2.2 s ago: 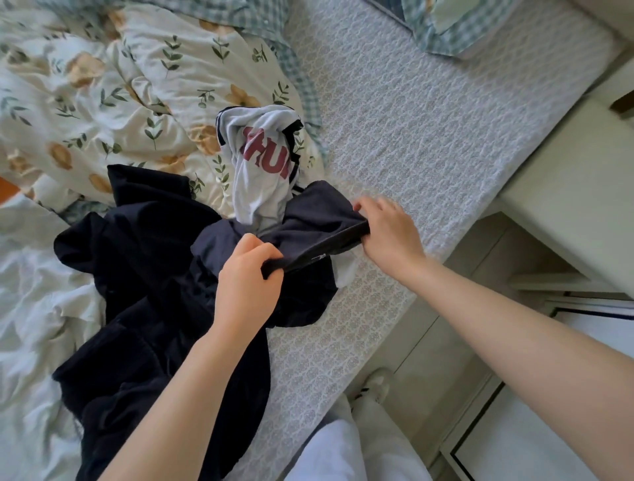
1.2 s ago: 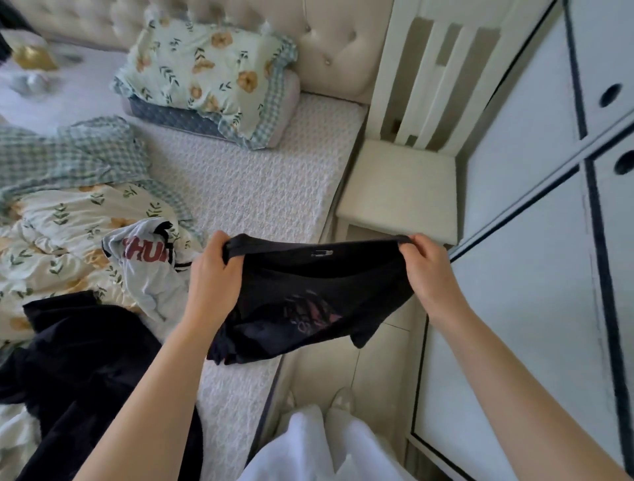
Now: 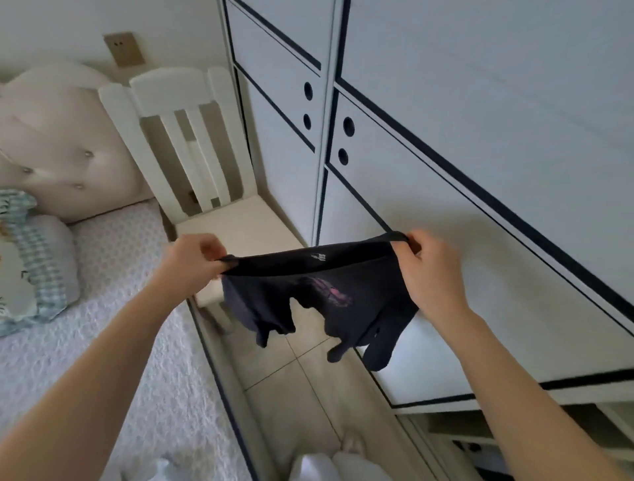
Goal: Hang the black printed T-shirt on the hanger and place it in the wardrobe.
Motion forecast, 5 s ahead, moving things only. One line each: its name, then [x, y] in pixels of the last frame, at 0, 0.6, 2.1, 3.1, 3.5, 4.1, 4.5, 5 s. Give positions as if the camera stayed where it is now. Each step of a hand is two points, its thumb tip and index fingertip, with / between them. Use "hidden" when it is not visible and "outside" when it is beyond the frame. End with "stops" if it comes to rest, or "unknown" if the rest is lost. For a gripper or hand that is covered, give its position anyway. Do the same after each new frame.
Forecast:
black printed T-shirt: [327, 298] [391, 372] hidden hidden hidden hidden hidden hidden
left hand: [234, 264]/[224, 264] [331, 285]/[343, 290] unknown
right hand: [397, 239]/[401, 258] [512, 348]/[515, 347] unknown

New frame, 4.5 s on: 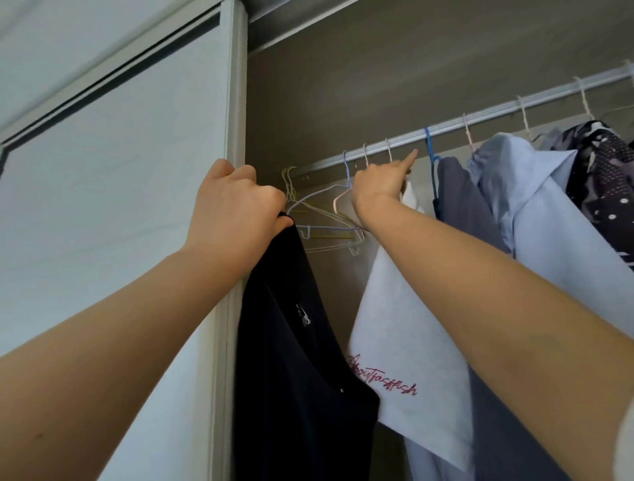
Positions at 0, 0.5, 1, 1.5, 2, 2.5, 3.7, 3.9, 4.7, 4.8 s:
black printed T-shirt: [297, 382] [291, 358] [290, 347] [295, 348] [297, 385] [327, 475] outside outside outside outside
pink wire hanger: [347, 198] [357, 204] [361, 196] [357, 185] [372, 158] [609, 136] outside outside [436, 321] [384, 320]
left hand: [292, 204]/[272, 204] [293, 204]/[274, 205] [294, 205]/[275, 208] [294, 204]/[274, 205] [294, 206]/[276, 205] [305, 191]/[296, 206] [255, 248]/[243, 257] [290, 245]/[280, 255] [353, 171]/[340, 210] [327, 168]/[311, 213]
right hand: [375, 187]/[383, 188] [320, 196]/[340, 192] [330, 201]/[339, 200] [334, 181]/[339, 183] [346, 170]/[345, 178] [584, 173]/[527, 178] outside outside [559, 334]/[492, 377] [549, 311]/[439, 370]

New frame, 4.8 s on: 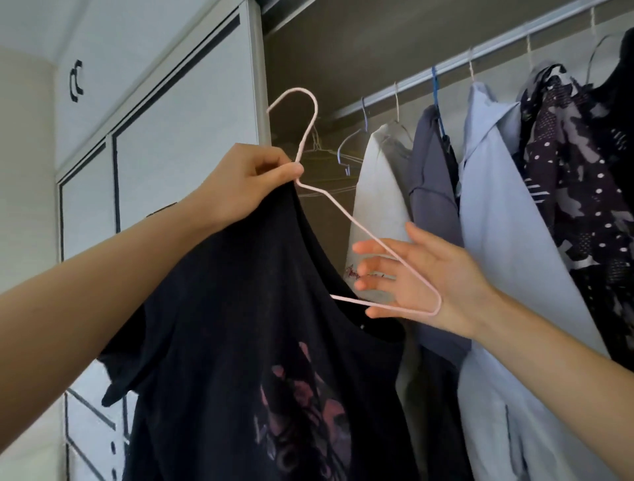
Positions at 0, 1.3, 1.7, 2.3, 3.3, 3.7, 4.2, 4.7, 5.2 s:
black printed T-shirt: [258, 357] [142, 358] [183, 359] [258, 333] [290, 305] [329, 304] [405, 275] [428, 270] [285, 252]
pink wire hanger: [312, 233] [172, 228] [220, 221] [271, 176] [281, 152] [307, 153] [367, 102] [355, 118] [327, 113]
left hand: [301, 164]/[297, 187] [174, 187]/[167, 201] [233, 189]/[225, 201] [189, 191]/[184, 211] [228, 172]/[237, 184] [261, 177]/[266, 193] [322, 144]/[332, 140] [373, 158]/[368, 115] [251, 129]/[284, 129]
right hand: [397, 227]/[351, 255] [304, 299]/[301, 303] [274, 253]/[268, 268] [338, 216]/[327, 195] [382, 177]/[366, 144] [390, 171]/[401, 181] [449, 79]/[435, 99] [387, 119]/[399, 121] [281, 112]/[304, 119]

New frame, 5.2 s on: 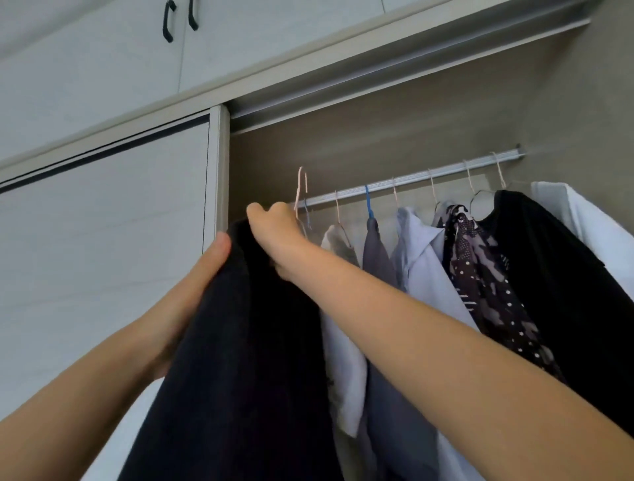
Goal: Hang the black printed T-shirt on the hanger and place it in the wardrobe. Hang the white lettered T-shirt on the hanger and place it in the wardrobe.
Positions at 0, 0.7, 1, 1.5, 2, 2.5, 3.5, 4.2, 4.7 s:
black printed T-shirt: [253, 372] [289, 348] [296, 349] [299, 342] [295, 357] [290, 387] [342, 392] hidden hidden
pink wire hanger: [299, 218] [307, 221] [316, 224] [311, 233] [308, 243] [305, 244] hidden hidden hidden
left hand: [256, 241]/[282, 241] [267, 310]/[274, 285] [282, 308]/[289, 290] [279, 315]/[289, 307] [270, 325]/[281, 315] [264, 374]/[271, 359] outside unknown
right hand: [251, 210]/[268, 217] [267, 230]/[284, 222] [285, 233]/[292, 230] [289, 240]/[290, 240] [273, 253]/[285, 244] [260, 313]/[268, 281] outside unknown

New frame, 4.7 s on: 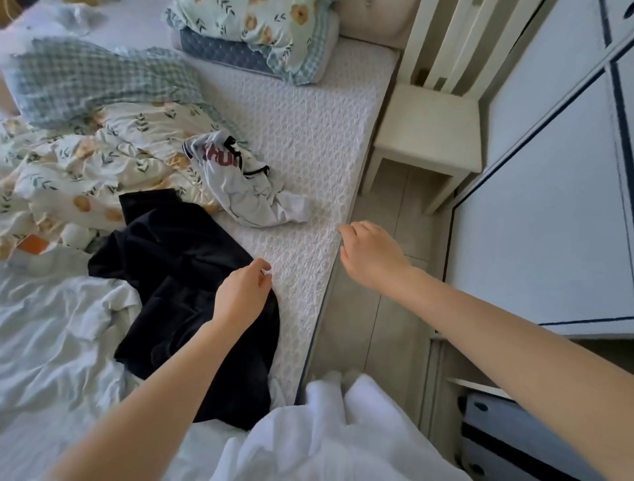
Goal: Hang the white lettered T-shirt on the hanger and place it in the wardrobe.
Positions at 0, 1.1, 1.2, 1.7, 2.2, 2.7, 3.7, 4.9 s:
white T-shirt with red letters and black trim: [241, 181] [241, 181] [241, 181] [241, 181] [242, 166] [258, 146] [395, 82] [505, 76]
left hand: [266, 271]/[267, 265] [245, 158]/[245, 166] [245, 155]/[245, 160] [238, 163]/[238, 163] [248, 147]/[247, 145] [280, 129]/[279, 116] [375, 9]/outside outside
right hand: [349, 244]/[344, 235] [296, 152]/[295, 154] [290, 155]/[289, 157] [264, 169]/[260, 161] [278, 161]/[282, 164] [311, 156]/[318, 165] [441, 63]/[441, 72] [558, 19]/[548, 12]

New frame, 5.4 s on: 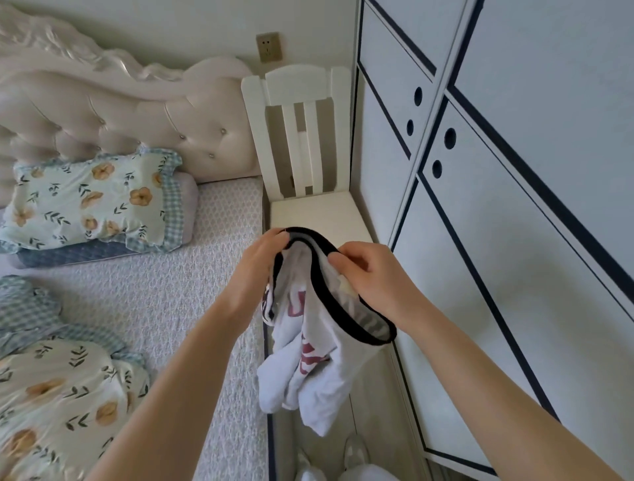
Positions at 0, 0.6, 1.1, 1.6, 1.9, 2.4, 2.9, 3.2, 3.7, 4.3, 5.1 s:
white T-shirt with red letters and black trim: [317, 332] [367, 342] [334, 414] [328, 469] outside outside outside hidden hidden hidden hidden
left hand: [288, 235]/[308, 243] [292, 293]/[311, 275] [323, 318]/[325, 332] [341, 370]/[355, 380] [341, 399]/[362, 420] outside outside outside unknown
right hand: [330, 254]/[334, 276] [367, 274]/[359, 283] [347, 369]/[335, 333] [419, 451]/[426, 445] outside outside unknown

